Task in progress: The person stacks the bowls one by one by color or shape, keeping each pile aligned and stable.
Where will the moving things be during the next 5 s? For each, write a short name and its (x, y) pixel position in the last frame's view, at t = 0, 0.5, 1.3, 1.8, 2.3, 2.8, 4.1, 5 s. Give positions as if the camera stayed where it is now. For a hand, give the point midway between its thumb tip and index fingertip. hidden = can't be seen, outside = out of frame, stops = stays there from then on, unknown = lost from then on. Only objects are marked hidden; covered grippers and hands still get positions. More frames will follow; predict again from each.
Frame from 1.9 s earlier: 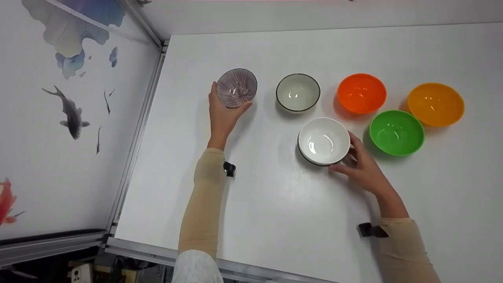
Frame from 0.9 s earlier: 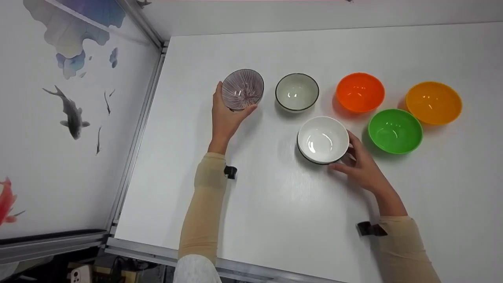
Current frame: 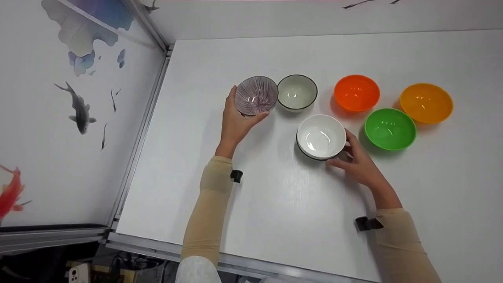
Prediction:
purple striped ceramic bowl: (256, 96) (264, 99) (282, 101) (299, 107) (316, 119) (321, 130) stops
left hand: (255, 101) (263, 103) (279, 105) (295, 110) (312, 122) (316, 131) (318, 136) (317, 137)

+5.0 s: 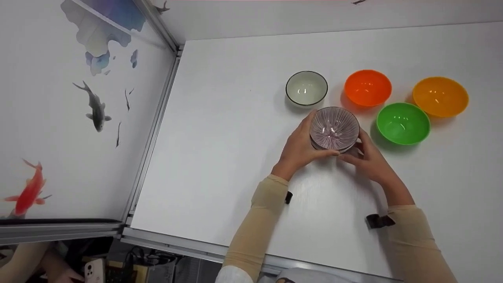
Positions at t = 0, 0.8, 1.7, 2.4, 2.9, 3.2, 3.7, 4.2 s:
left hand: (329, 132) (329, 131) (329, 132) (330, 133) (329, 132) (328, 132) (299, 104) (295, 99)

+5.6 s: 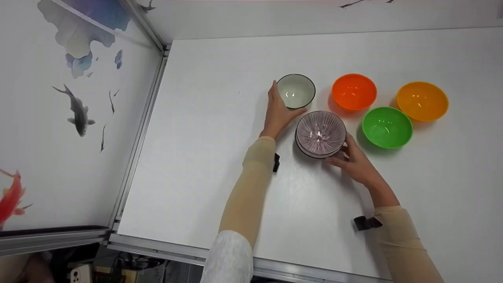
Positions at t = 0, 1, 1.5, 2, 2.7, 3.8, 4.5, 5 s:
pale gray-green bowl with dark rim: (296, 91) (292, 94) (290, 95) (292, 94) (296, 94) (305, 96) (310, 105) (316, 119)
left hand: (293, 96) (290, 99) (288, 100) (290, 99) (293, 98) (300, 101) (305, 109) (311, 123)

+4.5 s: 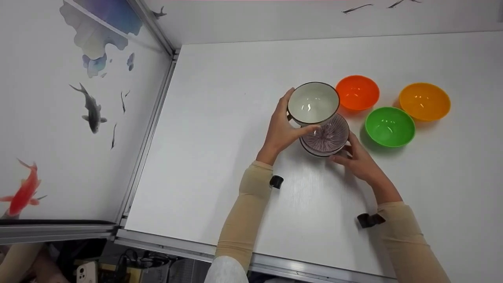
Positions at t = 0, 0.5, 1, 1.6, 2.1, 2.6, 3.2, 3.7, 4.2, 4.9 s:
pale gray-green bowl with dark rim: (314, 104) (319, 117) (324, 127) stops
left hand: (309, 108) (315, 121) (320, 130) (321, 131) (320, 132) (320, 134) (318, 137) (315, 136) (320, 133) unknown
right hand: (339, 142) (339, 141) (338, 142) (337, 141) (341, 138) (340, 138) (342, 140) (357, 133) (387, 126) (399, 129)

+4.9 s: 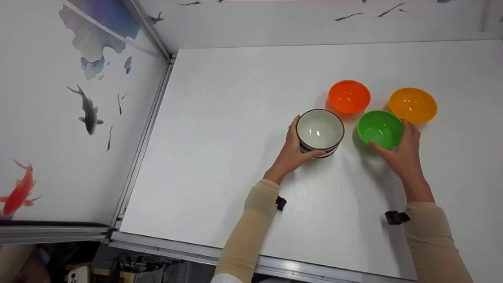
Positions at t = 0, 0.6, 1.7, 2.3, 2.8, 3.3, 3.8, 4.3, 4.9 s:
green plastic bowl: (380, 130) (379, 130) (377, 131) (381, 124) (376, 119) (355, 113) (342, 114) (332, 119) (323, 127)
right hand: (389, 132) (384, 133) (382, 134) (390, 128) (383, 123) (363, 116) (353, 115) (343, 120) (334, 126)

